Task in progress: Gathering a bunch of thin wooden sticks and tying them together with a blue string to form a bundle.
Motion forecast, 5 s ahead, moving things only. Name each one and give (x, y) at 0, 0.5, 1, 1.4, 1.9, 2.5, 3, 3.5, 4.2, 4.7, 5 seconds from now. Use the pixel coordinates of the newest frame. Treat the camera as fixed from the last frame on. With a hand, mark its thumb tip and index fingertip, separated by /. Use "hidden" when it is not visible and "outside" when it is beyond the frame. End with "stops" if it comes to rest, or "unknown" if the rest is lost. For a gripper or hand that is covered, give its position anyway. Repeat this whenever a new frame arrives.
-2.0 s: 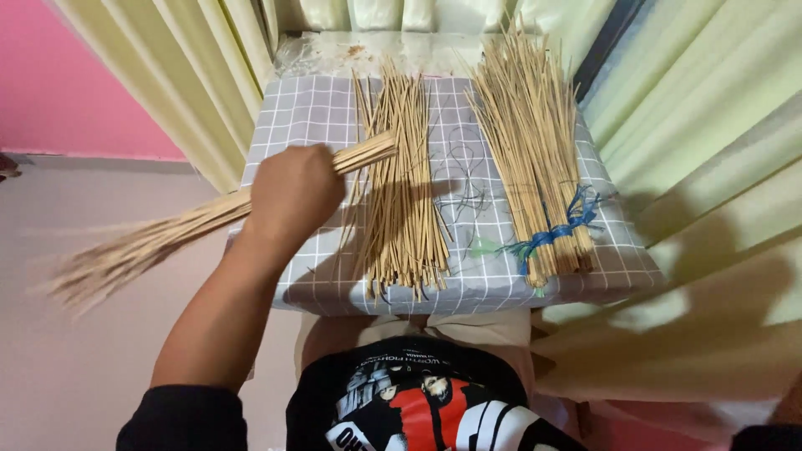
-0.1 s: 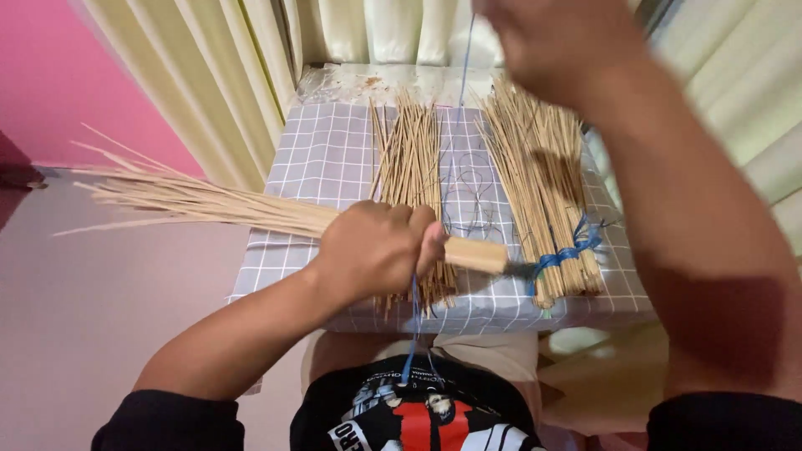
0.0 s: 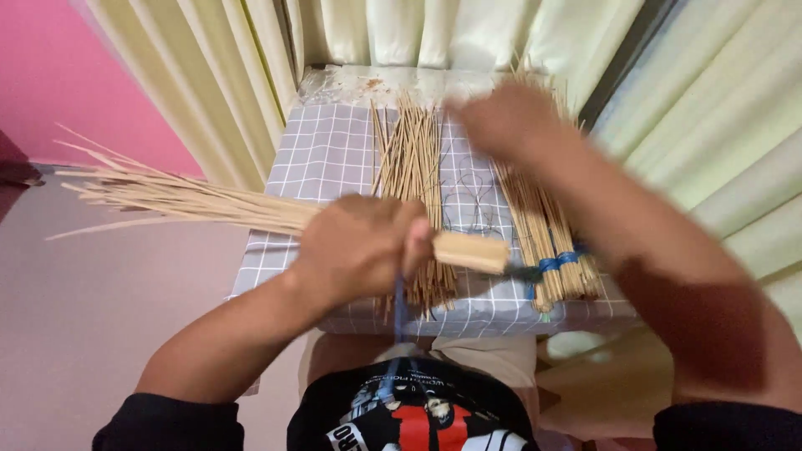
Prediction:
small bunch of thin wooden sticks: (288, 217) (288, 199) (299, 203) (309, 205) (306, 210) (306, 214) (280, 209) (300, 220) (305, 229) (344, 237) (299, 209)
thin blue string: (401, 278) (393, 229) (388, 241) (382, 253) (415, 228) (405, 261) (396, 248) (410, 260) (408, 267) (439, 266) (410, 209)
left hand: (422, 224)/(403, 241) (398, 199)/(385, 205) (399, 191)/(386, 209) (399, 205)/(394, 214) (412, 219)/(402, 220) (421, 224)/(406, 222) (405, 208)/(391, 212) (426, 221)/(410, 224) (419, 226)/(406, 231) (435, 245)/(422, 255) (409, 190)/(392, 207)
right hand: (459, 123)/(458, 122) (453, 177)/(447, 181) (423, 275)/(410, 273) (422, 232)/(405, 237) (437, 183)/(427, 188) (447, 194)/(431, 189) (429, 278)/(409, 277) (442, 288)/(432, 292) (426, 306)/(424, 304) (458, 222)/(450, 219) (434, 302)/(418, 291)

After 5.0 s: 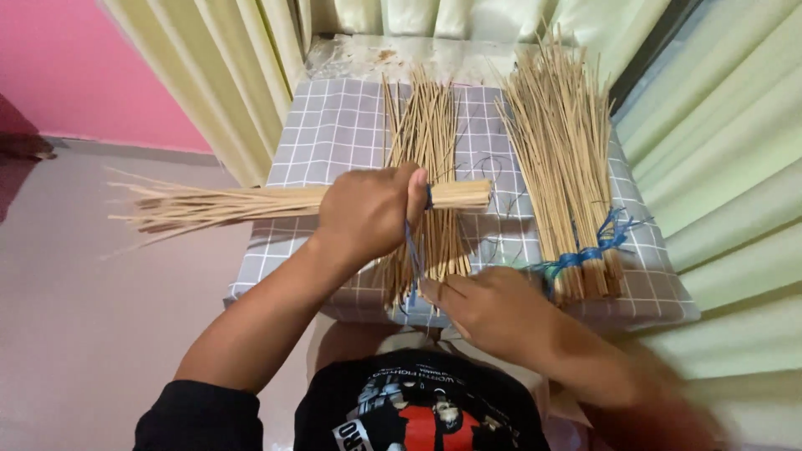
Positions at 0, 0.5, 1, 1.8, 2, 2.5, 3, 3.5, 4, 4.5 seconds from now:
small bunch of thin wooden sticks: (305, 202) (318, 221) (300, 224) (311, 242) (294, 236) (352, 179) (414, 188) (467, 171) (427, 199) (419, 211)
thin blue string: (425, 203) (448, 251) (431, 233) (430, 240) (434, 253) (458, 266) (476, 271) (494, 276) (450, 276) (445, 292)
left hand: (425, 184)/(406, 200) (448, 237)/(432, 236) (431, 211)/(414, 220) (432, 222)/(414, 233) (437, 228)/(415, 240) (465, 235)/(445, 228) (536, 272)/(506, 283) (488, 291)/(494, 270) (447, 264)/(455, 259) (444, 274)/(450, 263)
right hand: (448, 304)/(431, 291) (495, 203)/(477, 198) (447, 298)/(429, 286) (440, 283)/(422, 273) (450, 275)/(438, 270) (476, 264)/(464, 271) (480, 297)/(464, 284) (504, 286)/(495, 283) (470, 295)/(459, 277) (463, 268)/(454, 257)

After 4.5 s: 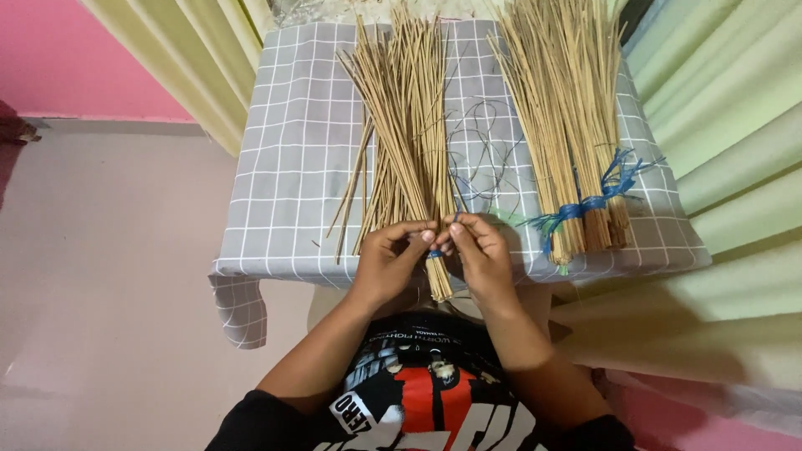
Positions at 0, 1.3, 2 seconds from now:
left hand: (432, 233)/(437, 221) (431, 261)/(433, 242) (435, 253)/(428, 223)
right hand: (453, 224)/(444, 213) (447, 257)/(431, 257) (443, 263)/(433, 255)

